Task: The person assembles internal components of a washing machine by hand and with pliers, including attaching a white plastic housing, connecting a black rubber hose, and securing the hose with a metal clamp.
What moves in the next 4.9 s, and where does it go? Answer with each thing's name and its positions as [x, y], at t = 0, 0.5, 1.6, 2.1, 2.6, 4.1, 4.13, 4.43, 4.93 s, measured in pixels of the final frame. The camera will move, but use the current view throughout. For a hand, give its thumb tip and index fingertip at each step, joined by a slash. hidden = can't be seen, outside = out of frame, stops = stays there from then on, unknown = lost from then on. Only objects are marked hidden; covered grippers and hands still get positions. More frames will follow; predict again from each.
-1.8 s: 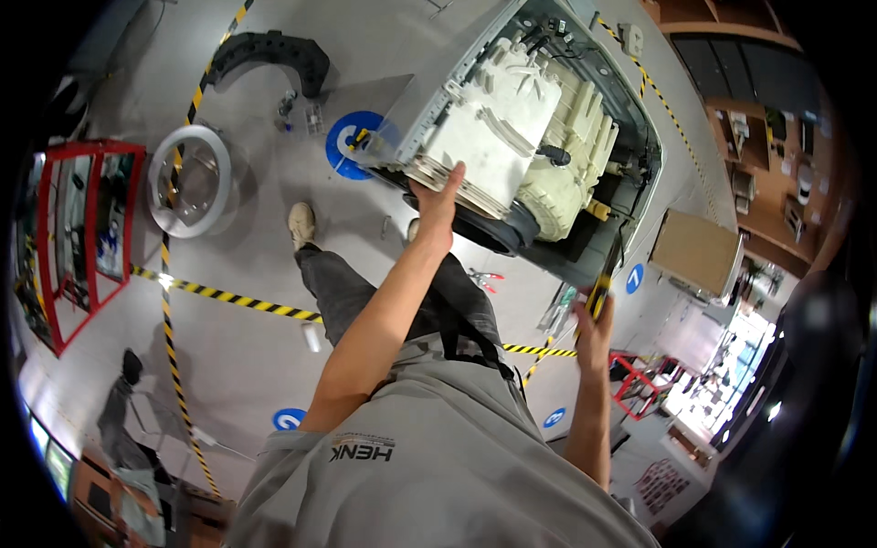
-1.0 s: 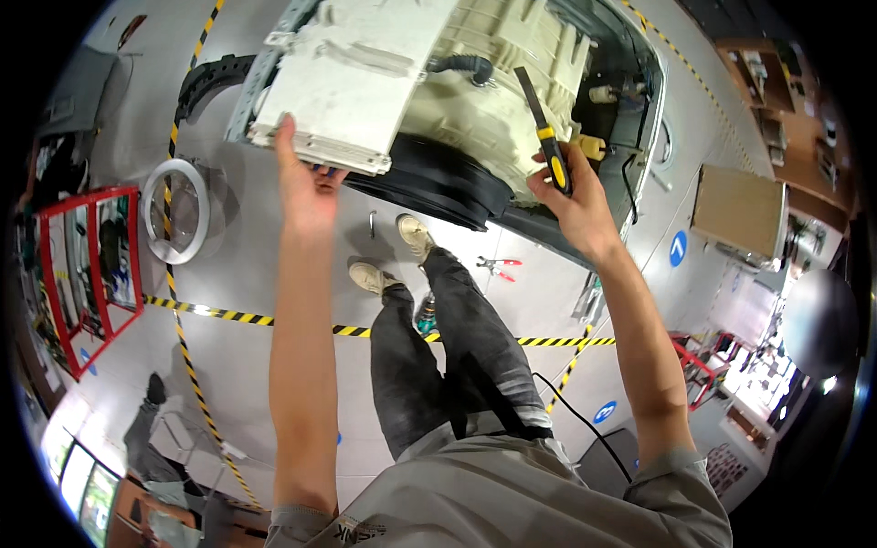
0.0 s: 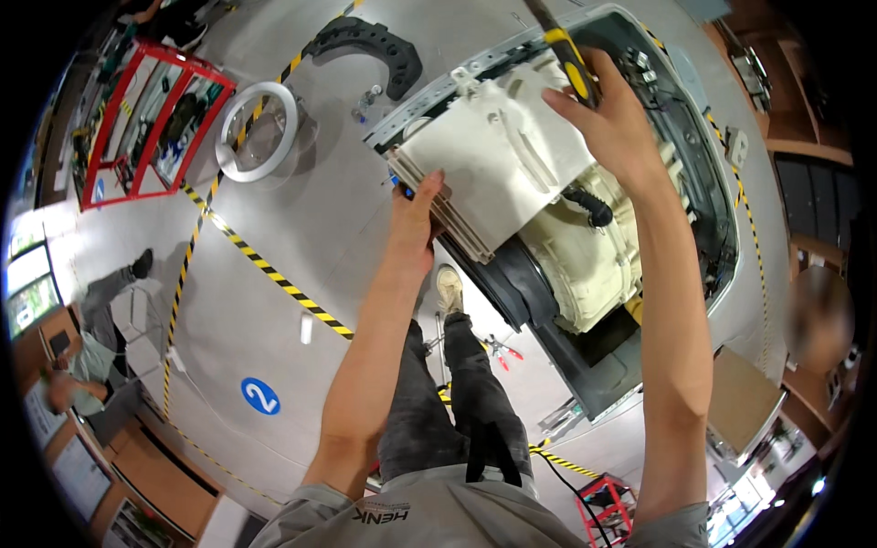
white plastic dispenser housing: [493, 158] [507, 163] [537, 138] [575, 105] [578, 118] [539, 149] [538, 153] [520, 163] [510, 167]
yellow and black pliers: [559, 41] [470, 28] [483, 20] [491, 10] [491, 15] [467, 107] [462, 108] [445, 124] [434, 133]
black rubber hose: hidden hidden [427, 181] [427, 181] [444, 168] [430, 194] stops
metal wire hose clamp: hidden hidden hidden [412, 170] [412, 170] [414, 200] stops
left hand: [438, 176]/[426, 175] [452, 182]/[430, 177] [511, 201]/[429, 206] [515, 217]/[437, 199] [436, 168]/[404, 158] [425, 201]/[413, 179] [423, 202]/[415, 181] [435, 203]/[420, 170] [439, 209]/[430, 173]
right hand: [551, 93]/[574, 61] [470, 69]/[498, 30] [486, 49]/[502, 38] [506, 35]/[516, 27] [501, 38]/[511, 29] [481, 158]/[481, 95] [478, 160]/[477, 97] [459, 169]/[456, 112] [436, 179]/[452, 118]

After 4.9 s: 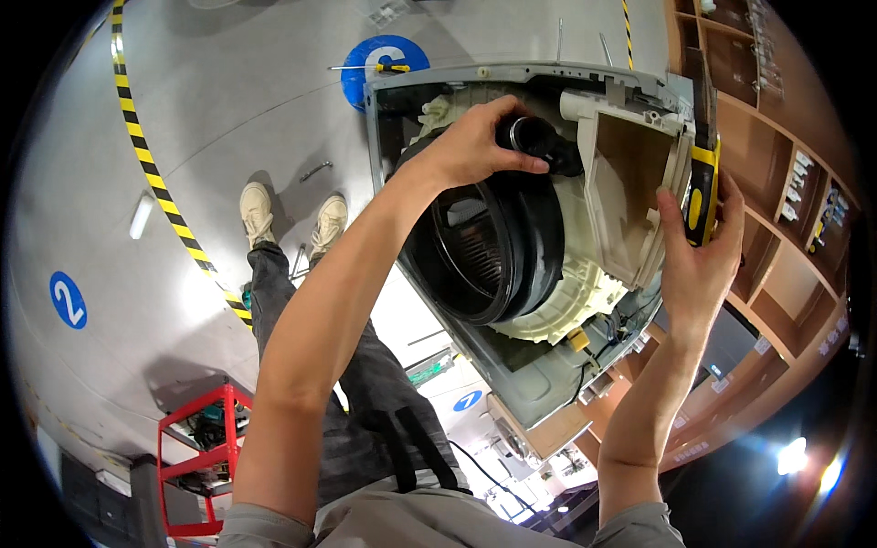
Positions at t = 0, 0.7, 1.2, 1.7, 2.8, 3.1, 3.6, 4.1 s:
yellow and black pliers: [703, 164] [512, 283] [525, 246] [549, 216] [546, 219] [533, 216] [534, 211] [546, 210]
black rubber hose: [534, 140] [511, 116] [528, 118] [534, 115] [516, 132] [519, 118] [520, 120] [526, 121]
left hand: [544, 172]/[539, 121] [510, 115]/[514, 104] [517, 134]/[541, 110] [524, 130]/[551, 113] [495, 165]/[536, 139] [497, 152]/[541, 129] [499, 145]/[544, 131] [506, 150]/[547, 133]
right hand: [666, 190]/[715, 171] [511, 325]/[525, 281] [521, 298]/[557, 241] [527, 287]/[584, 238] [523, 281]/[588, 243] [512, 279]/[574, 234] [513, 275]/[575, 224] [534, 266]/[579, 217]

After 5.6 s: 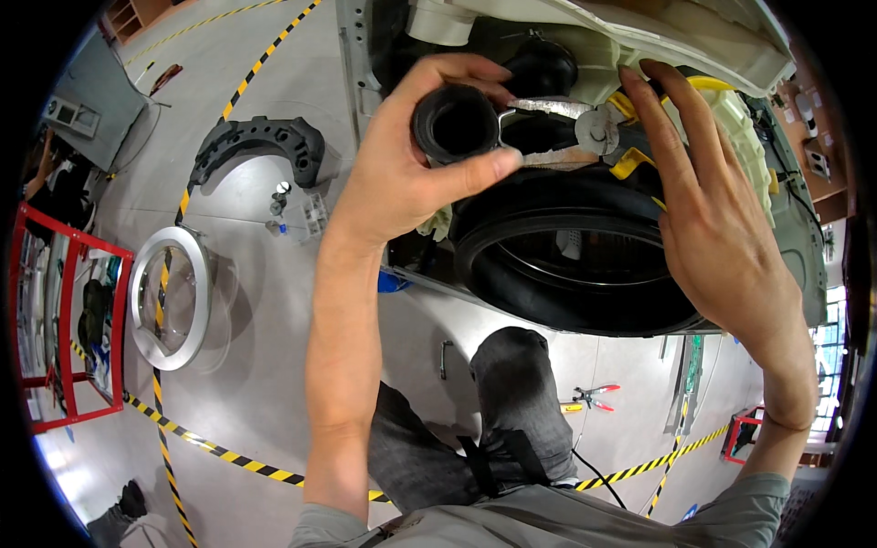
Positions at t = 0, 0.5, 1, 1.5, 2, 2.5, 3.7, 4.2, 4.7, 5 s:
yellow and black pliers: [614, 134] [608, 140] [598, 130] [595, 121] [597, 122] [597, 121] [601, 88] [593, 88] [773, 176] [773, 146]
black rubber hose: [460, 123] [463, 127] [459, 117] [461, 112] [463, 111] [455, 92] [439, 56] [432, 49] [474, 73] [472, 72]
metal wire hose clamp: [502, 129] [503, 137] [500, 127] [501, 124] [502, 126] [460, 125] [489, 66] [484, 71] [443, 84] [462, 75]
left hand: [517, 173]/[497, 74] [528, 187]/[506, 96] [521, 176]/[491, 90] [523, 168]/[487, 98] [522, 160]/[486, 95] [530, 102]/[453, 59] [451, 17]/[434, 17] [456, 22]/[435, 16] [405, 33]/[401, 24] [499, 92]/[431, 22]
right hand: [706, 192]/[632, 75] [696, 174]/[637, 81] [665, 150]/[638, 80] [670, 150]/[624, 63] [665, 147]/[623, 70] [660, 139]/[628, 77] [675, 124]/[631, 62] [671, 135]/[643, 86] [780, 208]/[780, 171] [749, 97]/[748, 112]

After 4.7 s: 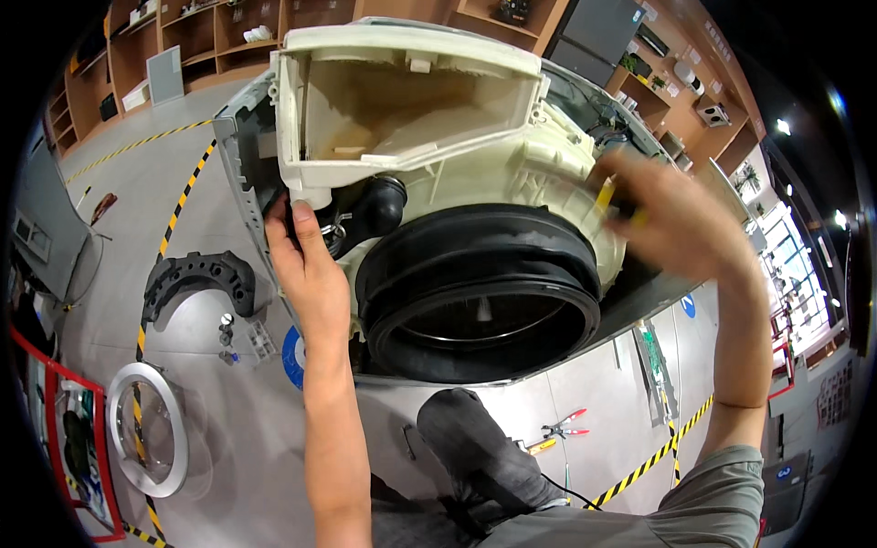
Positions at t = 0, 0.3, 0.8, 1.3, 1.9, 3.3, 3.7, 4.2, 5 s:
white plastic dispenser housing: [408, 107] [408, 107] [408, 107] [408, 107] [408, 107] [408, 107] [408, 107] [378, 101] [389, 108]
yellow and black pliers: [596, 196] [631, 154] [615, 157] [583, 190] stops
black rubber hose: [349, 219] [348, 218] [352, 226] [355, 225] [348, 230] [348, 240] [350, 230] [349, 219] [355, 216]
metal wire hose clamp: [332, 233] [342, 223] [356, 224] [362, 232] [355, 240] [340, 252] [354, 238] [352, 220] [355, 213]
left hand: [298, 206]/[298, 191] [367, 229]/[316, 186] [368, 241]/[316, 212] [377, 245]/[322, 220] [372, 252]/[323, 225] [348, 254]/[344, 217] [352, 247]/[347, 212] [359, 224]/[349, 200] [365, 215]/[348, 197]
right hand: [614, 216]/[612, 184] [599, 122]/[605, 134] [588, 119]/[594, 112] [599, 148]/[607, 122] [373, 250]/[394, 221] [370, 258]/[397, 240] [369, 297]/[314, 278] [359, 183]/[289, 186] [359, 188]/[292, 190]

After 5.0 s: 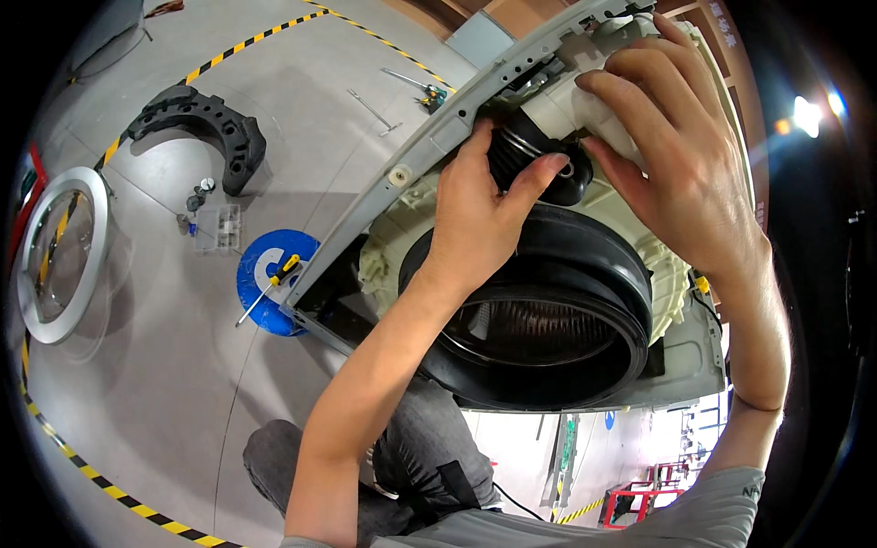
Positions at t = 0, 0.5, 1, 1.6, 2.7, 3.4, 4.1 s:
white plastic dispenser housing: [644, 103] [652, 108] [658, 114] [663, 101] [655, 97] [657, 152] [657, 152]
yellow and black pliers: [700, 282] [700, 282] [700, 282] [700, 282] [700, 282] [700, 282] [731, 294]
left hand: [560, 162]/[526, 130] [563, 156]/[526, 126] [565, 167]/[530, 120] [557, 170]/[512, 125] [564, 174]/[525, 119] [543, 152]/[517, 109] [556, 150]/[527, 110]
right hand: [612, 140]/[592, 80] [617, 150]/[632, 99] [631, 184]/[633, 137] [597, 142]/[606, 135] [594, 132]/[608, 118] [731, 263]/[735, 274] [740, 322]/[703, 297]

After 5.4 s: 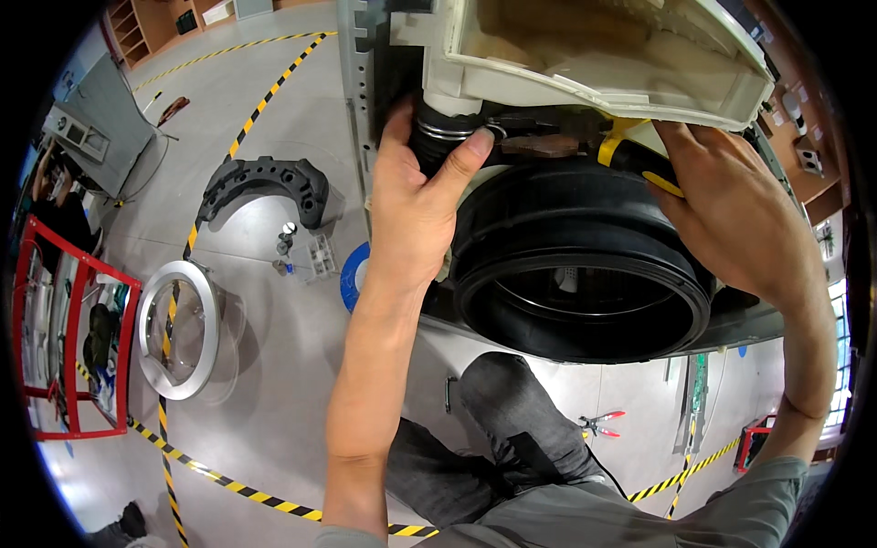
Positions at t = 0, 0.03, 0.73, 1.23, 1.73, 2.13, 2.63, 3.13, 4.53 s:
yellow and black pliers: [610, 145] [610, 144] [655, 145] [620, 142] [610, 140] [624, 136] [618, 148] [616, 139] [603, 113]
black rubber hose: [445, 137] [445, 136] [470, 133] [459, 141] [454, 144] [456, 148] [457, 151] [454, 149] [460, 142]
metal wire hose clamp: [459, 134] [458, 134] [498, 127] [494, 120] [489, 121] [493, 131] stops
left hand: [489, 131]/[455, 89] [490, 132]/[457, 90] [508, 125]/[483, 85] [496, 133]/[481, 84] [490, 131]/[485, 88] [489, 136]/[484, 89] [494, 137]/[489, 90] [492, 139]/[486, 87] [498, 131]/[491, 83]
right hand: [672, 179]/[668, 113] [669, 178]/[668, 113] [707, 195]/[682, 110] [675, 194]/[657, 111] [662, 178]/[654, 103] [676, 187]/[665, 113] [695, 190]/[665, 115] [692, 183]/[635, 113] [675, 152]/[645, 106]

